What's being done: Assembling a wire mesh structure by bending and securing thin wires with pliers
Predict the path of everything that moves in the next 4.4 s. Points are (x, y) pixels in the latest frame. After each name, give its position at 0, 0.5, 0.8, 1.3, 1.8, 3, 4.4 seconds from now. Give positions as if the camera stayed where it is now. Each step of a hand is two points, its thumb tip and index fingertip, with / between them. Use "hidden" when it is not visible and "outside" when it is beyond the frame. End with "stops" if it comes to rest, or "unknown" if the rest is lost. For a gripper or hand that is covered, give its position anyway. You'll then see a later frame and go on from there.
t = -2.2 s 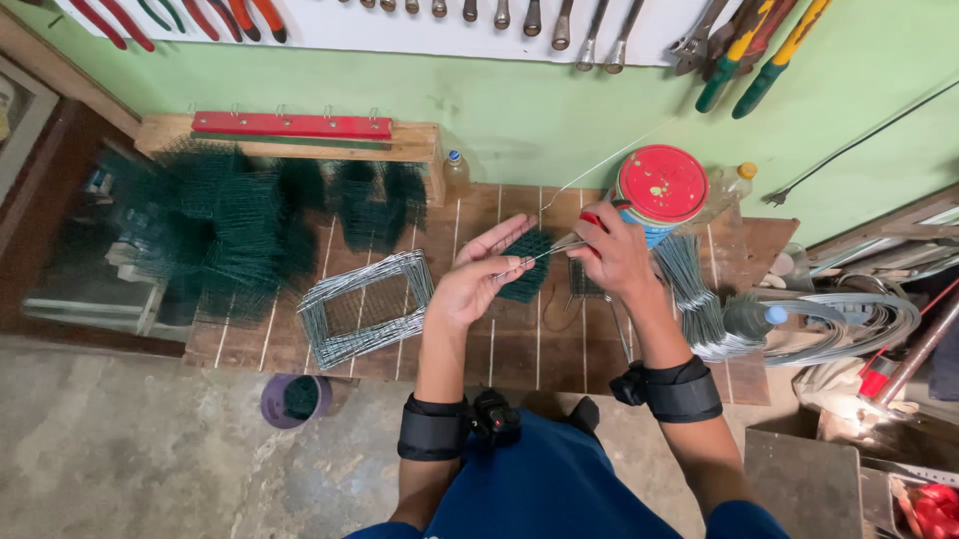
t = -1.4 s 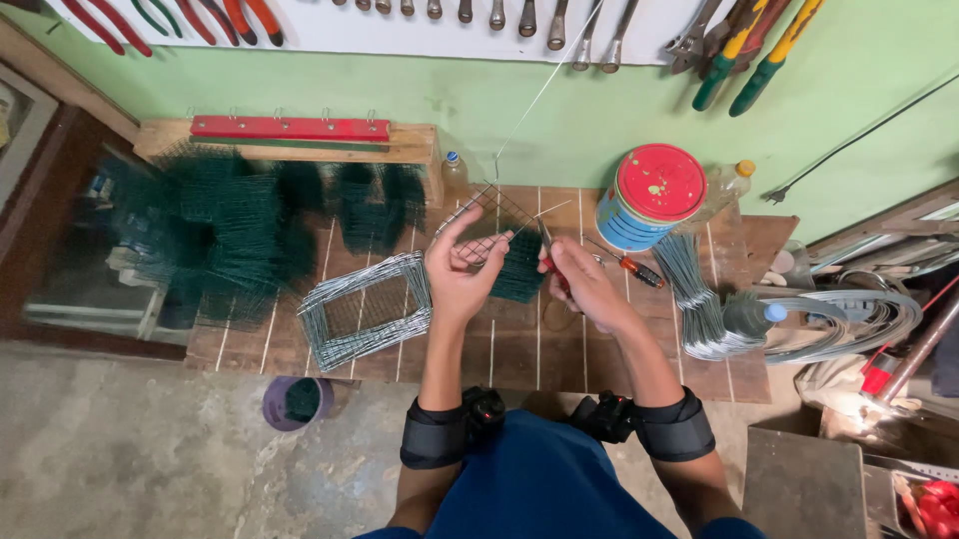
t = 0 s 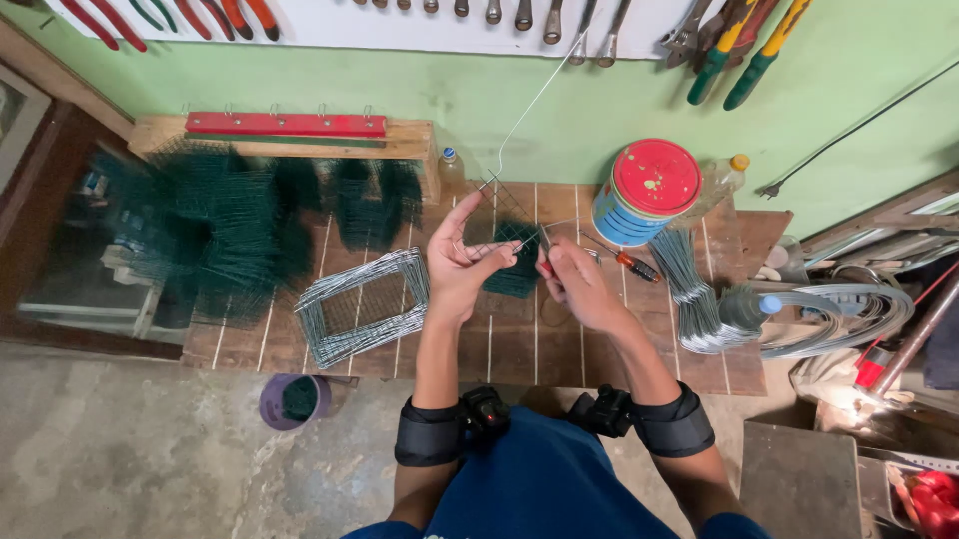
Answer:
red-handled needle-nose pliers: (548, 258) (558, 251) (560, 252) (563, 250) (566, 251) (578, 235) (645, 218)
wire mesh panel with bent wire frame: (496, 222) (495, 220) (495, 225) (496, 226) (499, 226) (504, 216) (573, 204)
left hand: (506, 253)/(478, 195) (502, 257)/(476, 194) (503, 258)/(477, 196) (505, 256)/(477, 199) (508, 261)/(480, 200) (511, 244)/(474, 193) (535, 219)/(536, 206)
right hand: (557, 249)/(547, 268) (551, 258)/(552, 248) (553, 260)/(557, 244) (558, 260)/(567, 241) (562, 260)/(570, 247) (554, 220)/(549, 226) (629, 202)/(617, 195)

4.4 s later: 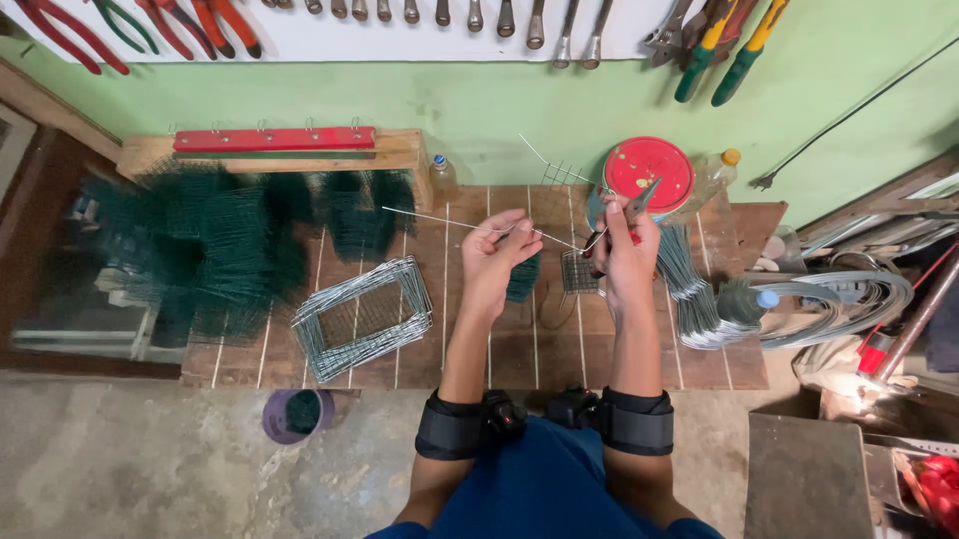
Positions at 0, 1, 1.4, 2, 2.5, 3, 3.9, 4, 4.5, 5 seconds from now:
red-handled needle-nose pliers: (632, 220) (619, 225) (613, 229) (604, 232) (596, 231) (622, 219) (606, 221) (589, 229) (573, 249) (569, 249)
wire mesh panel with bent wire frame: (560, 210) (560, 197) (551, 200) (543, 206) (539, 207) (556, 216) (532, 202) (526, 198) (515, 195) (519, 195)
left hand: (524, 227)/(525, 213) (527, 223)/(525, 213) (551, 237)/(543, 223) (541, 244)/(528, 211) (537, 244)/(522, 212) (541, 248)/(532, 220) (522, 238)/(505, 225) (519, 235)/(500, 222) stops
right hand: (615, 206)/(604, 199) (590, 223)/(592, 211) (581, 227)/(583, 216) (579, 227)/(573, 218) (577, 221)/(574, 222) (603, 209)/(596, 205) (582, 215)/(580, 208) (563, 227)/(569, 217) (543, 240)/(555, 230) (548, 241)/(548, 231)

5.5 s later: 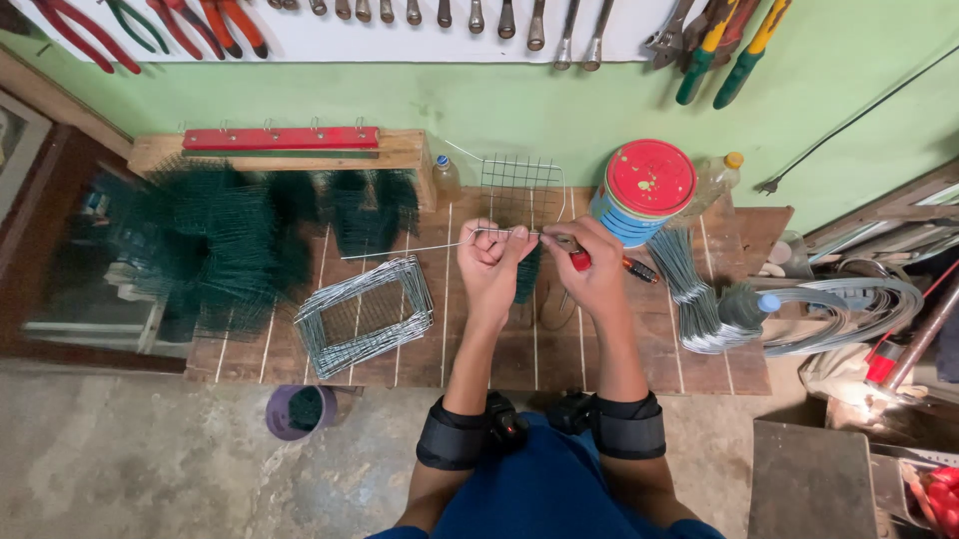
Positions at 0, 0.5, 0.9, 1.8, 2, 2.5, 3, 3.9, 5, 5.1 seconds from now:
red-handled needle-nose pliers: (572, 250) (571, 251) (569, 254) (586, 254) (579, 250) (568, 248) (560, 247) (551, 241) (533, 249) (532, 249)
wire mesh panel with bent wire frame: (520, 195) (517, 194) (513, 195) (508, 196) (508, 197) (504, 205) (507, 204) (478, 202) (480, 212) (479, 211)
left hand: (521, 233)/(499, 224) (519, 233)/(495, 227) (517, 233)/(493, 228) (518, 234)/(492, 232) (519, 236)/(489, 236) (515, 239)/(480, 212) (513, 237)/(485, 218) (492, 236)/(471, 233) (499, 241)/(472, 244) (498, 238)/(473, 242)
right hand: (547, 239)/(550, 231) (545, 240)/(547, 229) (543, 245)/(544, 230) (549, 240)/(562, 234) (546, 244)/(557, 248) (537, 241)/(535, 236) (537, 240)/(535, 240) (549, 235)/(543, 230) (526, 248)/(532, 256) (525, 246)/(534, 255)

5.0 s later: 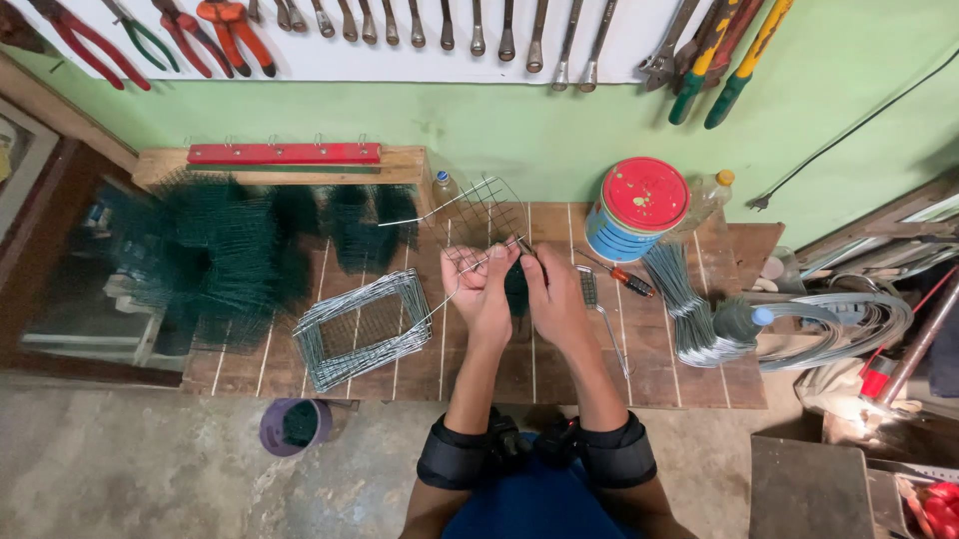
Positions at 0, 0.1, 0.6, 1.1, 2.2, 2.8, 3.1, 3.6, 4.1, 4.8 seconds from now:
red-handled needle-nose pliers: (533, 259) (533, 259) (548, 257) (563, 245) (567, 245) (549, 284) (550, 285) (553, 275) (544, 297) (532, 294)
wire mesh panel with bent wire frame: (482, 223) (482, 222) (493, 217) (499, 223) (502, 218) (497, 219) (508, 226) (511, 229) (511, 237) (499, 227)
left hand: (501, 251)/(475, 254) (500, 248)/(476, 252) (506, 251)/(478, 236) (512, 254)/(487, 234) (510, 251)/(489, 235) (513, 252)/(492, 247) (525, 255)/(502, 253) (522, 258)/(502, 258) (520, 257)/(498, 258) (511, 251)/(488, 251)
right hand: (527, 257)/(533, 266) (527, 256)/(534, 265) (531, 255)/(544, 249) (536, 259)/(553, 238) (545, 261)/(562, 238) (557, 270)/(546, 292) (560, 269)/(548, 294) (556, 269)/(551, 280) (554, 264)/(538, 297) (539, 262)/(527, 290)

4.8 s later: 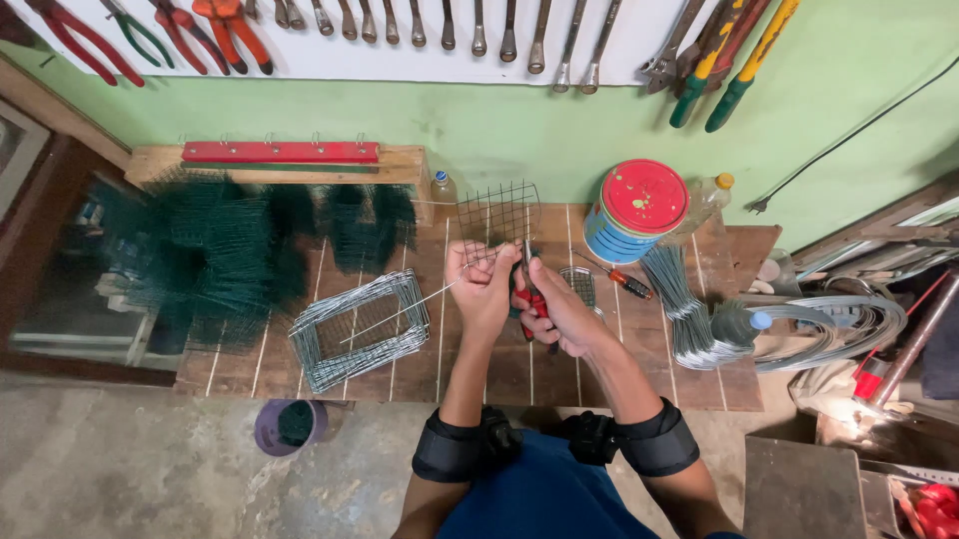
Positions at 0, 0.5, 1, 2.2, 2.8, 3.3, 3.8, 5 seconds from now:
red-handled needle-nose pliers: (529, 292) (528, 284) (543, 271) (533, 279) (537, 278) (532, 280) (561, 276) (618, 252)
wire mesh panel with bent wire frame: (496, 225) (499, 220) (498, 223) (487, 241) (492, 237) (488, 242) (491, 219) (543, 234)
left hand: (508, 249)/(485, 249) (513, 250)/(491, 251) (514, 255)/(494, 255) (507, 265)/(478, 271) (510, 265)/(482, 267) (504, 263)/(477, 270) (503, 254)/(482, 251) (527, 269)/(511, 250)
right hand: (536, 261)/(524, 289) (538, 266)/(528, 292) (534, 269)/(536, 264) (526, 279)/(518, 281) (532, 277)/(527, 281) (524, 281)/(515, 284) (534, 273)/(535, 264) (590, 234)/(592, 229)

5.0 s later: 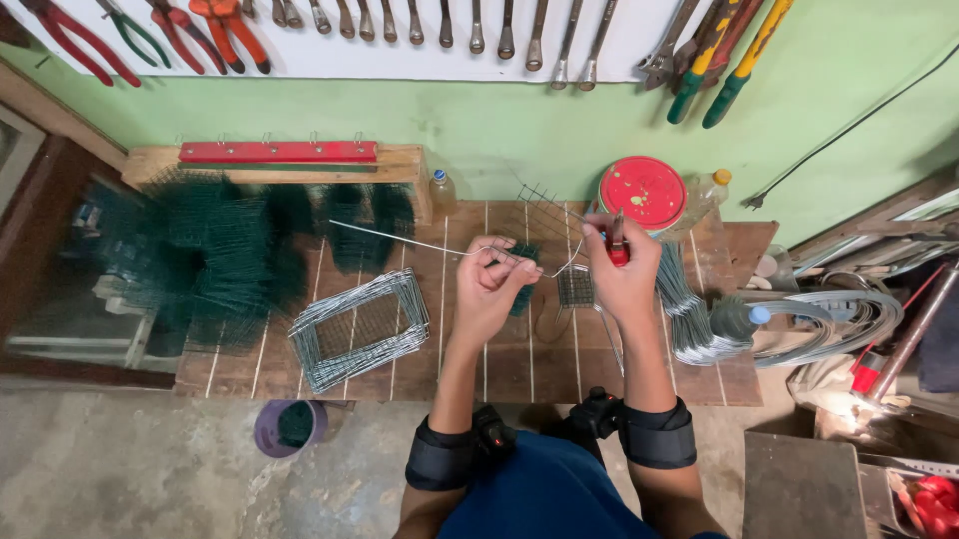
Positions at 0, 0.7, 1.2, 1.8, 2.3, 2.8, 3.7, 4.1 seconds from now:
red-handled needle-nose pliers: (617, 246) (591, 247) (588, 249) (555, 272) (562, 277) (566, 276) (578, 270) (588, 263)
wire mesh panel with bent wire frame: (542, 229) (539, 226) (529, 226) (507, 212) (516, 220) (521, 215) (513, 219) (519, 225)
left hand: (527, 265)/(511, 245) (514, 258)/(504, 238) (507, 250)/(497, 233) (516, 258)/(494, 216) (521, 261)/(509, 229) (531, 259)/(521, 231) (530, 259)/(525, 241) (535, 264)/(534, 249)
right hand: (590, 228)/(591, 223) (584, 237)/(582, 222) (582, 236)/(578, 223) (539, 267)/(539, 255) (557, 279)/(544, 254) (564, 278)/(553, 252) (549, 266)/(561, 241) (547, 266)/(565, 250)

